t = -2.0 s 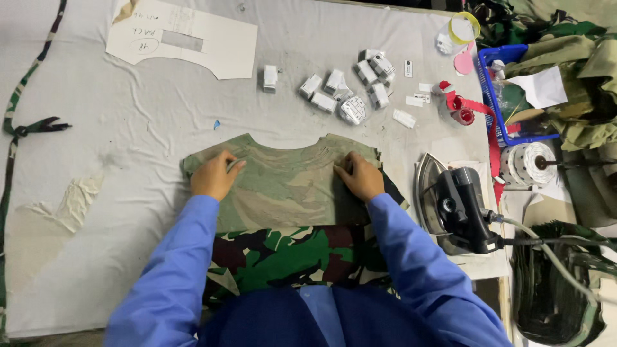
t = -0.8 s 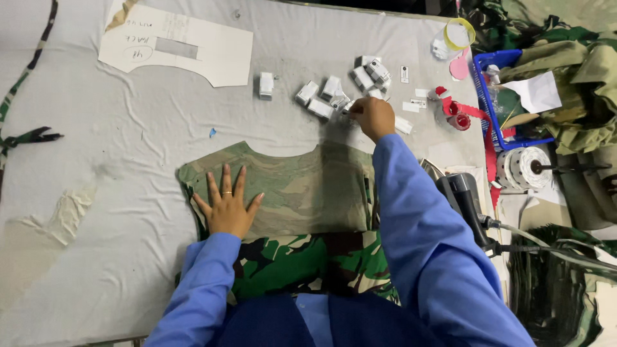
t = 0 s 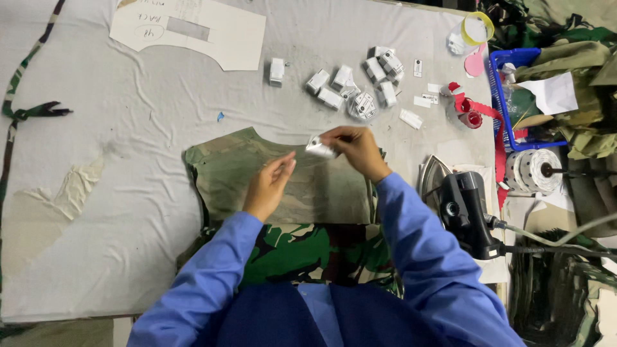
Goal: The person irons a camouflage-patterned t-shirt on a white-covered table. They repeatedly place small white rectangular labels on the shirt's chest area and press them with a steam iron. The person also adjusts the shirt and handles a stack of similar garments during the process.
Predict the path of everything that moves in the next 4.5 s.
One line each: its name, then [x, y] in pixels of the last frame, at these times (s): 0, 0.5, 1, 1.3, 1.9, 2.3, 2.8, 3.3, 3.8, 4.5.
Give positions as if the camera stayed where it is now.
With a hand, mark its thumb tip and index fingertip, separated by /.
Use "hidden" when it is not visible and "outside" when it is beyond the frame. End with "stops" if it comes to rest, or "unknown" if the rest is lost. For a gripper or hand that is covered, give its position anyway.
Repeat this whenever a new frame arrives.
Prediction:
black steam iron: [461, 208] [461, 208] [461, 208] [461, 208] [461, 208] [461, 208] [461, 208] [461, 208] [455, 203] [352, 189]
small white printed label: [321, 148] [308, 167] [307, 167] [299, 158] [299, 176] [299, 186] stops
small white printed label: hidden hidden hidden [323, 155] [364, 104] [365, 106] [365, 106] [365, 106] [365, 106] hidden
left hand: [295, 165]/[295, 155] [294, 162]/[304, 164] [302, 170]/[304, 163] [296, 160]/[294, 157] [258, 172]/[237, 144] [262, 184]/[236, 161] [284, 189]/[245, 157] [285, 190]/[247, 158] [230, 173]/[212, 149] [248, 211]/[239, 198]
right hand: [322, 142]/[321, 136] [308, 159]/[307, 147] [311, 156]/[309, 150] [326, 148]/[326, 150] [371, 106]/[373, 104] [304, 185]/[320, 179] [301, 190]/[321, 182] [300, 190]/[321, 182] [451, 179]/[471, 179] [331, 187]/[346, 166]

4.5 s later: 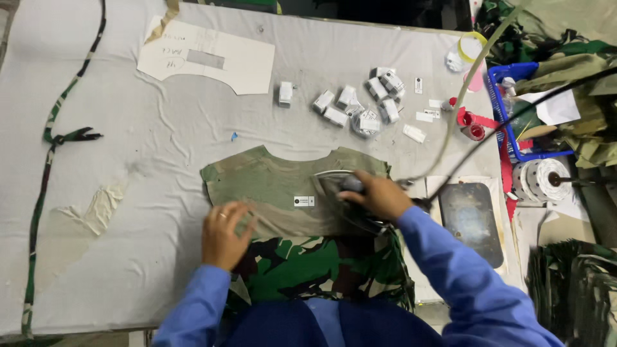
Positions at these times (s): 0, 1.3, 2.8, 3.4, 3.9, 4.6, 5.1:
black steam iron: [357, 198] [467, 210] stops
camouflage shirt panel: hidden [307, 251] [296, 196] stops
small white printed label: hidden hidden hidden hidden [377, 112] [373, 111] [315, 173]
left hand: [258, 222]/[250, 210] [300, 257]/[298, 253] [256, 192]/[237, 171] [255, 192]/[237, 169] [256, 191]/[241, 173] [258, 196]/[251, 180] [299, 185]/[308, 181]
right hand: [337, 197]/[351, 177] [314, 262]/[325, 262] [376, 124]/[376, 121] [370, 113]/[369, 111] [377, 112]/[378, 102] [379, 104]/[381, 99] [323, 185]/[325, 179]

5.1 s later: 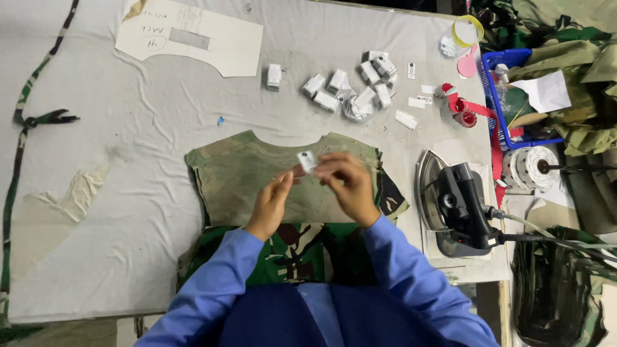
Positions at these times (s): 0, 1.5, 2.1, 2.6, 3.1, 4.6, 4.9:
black steam iron: [456, 202] [456, 202] [456, 202] [456, 202] [456, 202] [336, 181] [284, 180]
small white printed label: [308, 161] [297, 189] stops
left hand: [290, 173]/[300, 169] [253, 165]/[231, 140] [276, 195]/[253, 162] [288, 194]/[255, 155] [290, 194]/[256, 155] [198, 190]/[188, 175] [234, 191]/[232, 178]
right hand: [315, 174]/[317, 167] [329, 178]/[343, 164] [310, 193]/[330, 187] [306, 191]/[331, 183] [306, 191]/[330, 182] [332, 183]/[351, 168] [273, 184]/[289, 168]

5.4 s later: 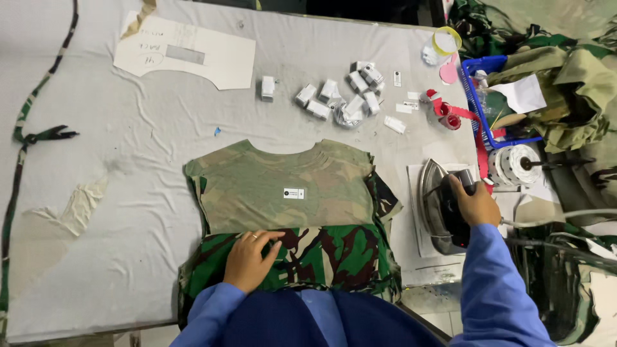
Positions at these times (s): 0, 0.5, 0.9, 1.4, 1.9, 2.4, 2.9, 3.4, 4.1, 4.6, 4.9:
camouflage shirt panel: hidden [296, 244] [289, 230] [288, 195] [289, 193] [282, 192] stops
small white printed label: hidden hidden hidden hidden hidden hidden hidden hidden hidden [296, 175] [293, 194]
left hand: [279, 244]/[282, 234] [310, 270]/[299, 254] [236, 235]/[235, 228] [240, 178]/[227, 175] [278, 219]/[276, 195] [268, 197]/[260, 173] [266, 197]/[259, 173] [267, 197]/[259, 173] [267, 196]/[260, 172] [293, 169]/[298, 171] [299, 197]/[290, 189]
right hand: [452, 176]/[471, 190] [308, 255]/[311, 256] [355, 233]/[348, 218] [350, 169]/[352, 169] [319, 207]/[320, 179] [332, 99]/[334, 97] [351, 111]/[358, 97] [352, 115]/[354, 112] [356, 110]/[355, 106] [294, 196]/[304, 149] [303, 198]/[306, 185]

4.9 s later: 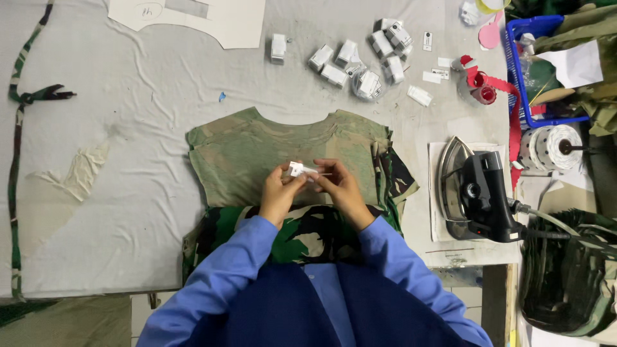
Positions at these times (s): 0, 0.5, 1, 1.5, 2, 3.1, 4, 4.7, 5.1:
black steam iron: [478, 192] [478, 192] [478, 192] [478, 192] [473, 190] [463, 192] [477, 198] stops
camouflage shirt panel: hidden hidden hidden hidden hidden hidden [309, 229] [297, 234] [309, 239]
left hand: [308, 174]/[300, 164] [291, 170]/[266, 144] [288, 171]/[250, 137] [287, 174]/[250, 138] [240, 155]/[215, 133] [291, 241]/[287, 240] [310, 248]/[308, 247] [276, 248]/[281, 242] [262, 258]/[267, 251]
right hand: [313, 175]/[317, 161] [303, 167]/[308, 166] [307, 172]/[329, 159] [306, 173]/[330, 159] [477, 161]/[496, 153] [459, 161]/[480, 156] [329, 251]/[331, 246] [319, 247]/[321, 241] [375, 250]/[367, 238]

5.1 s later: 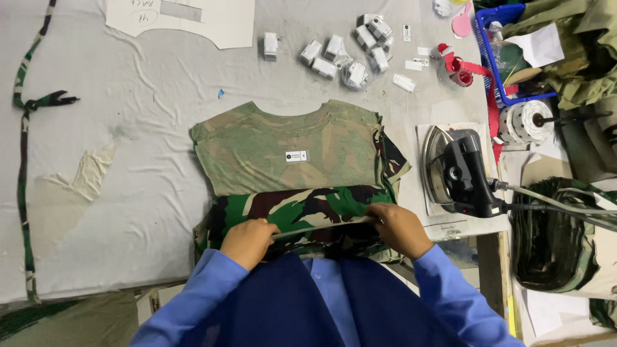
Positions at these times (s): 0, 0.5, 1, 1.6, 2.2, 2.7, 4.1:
camouflage shirt panel: [313, 222] [299, 170] [295, 158] [293, 152] stops
small white printed label: hidden hidden hidden hidden hidden [372, 67] [299, 150]
left hand: [271, 241]/[275, 234] [244, 157]/[235, 156] [241, 141]/[231, 133] [278, 165]/[273, 139] [259, 150]/[242, 124] [258, 149]/[241, 123] [290, 157]/[252, 127]
right hand: [376, 224]/[369, 214] [363, 153]/[369, 155] [348, 125]/[353, 126] [324, 166]/[325, 139] [360, 78]/[361, 65] [373, 67]/[375, 63] [306, 154]/[325, 142]

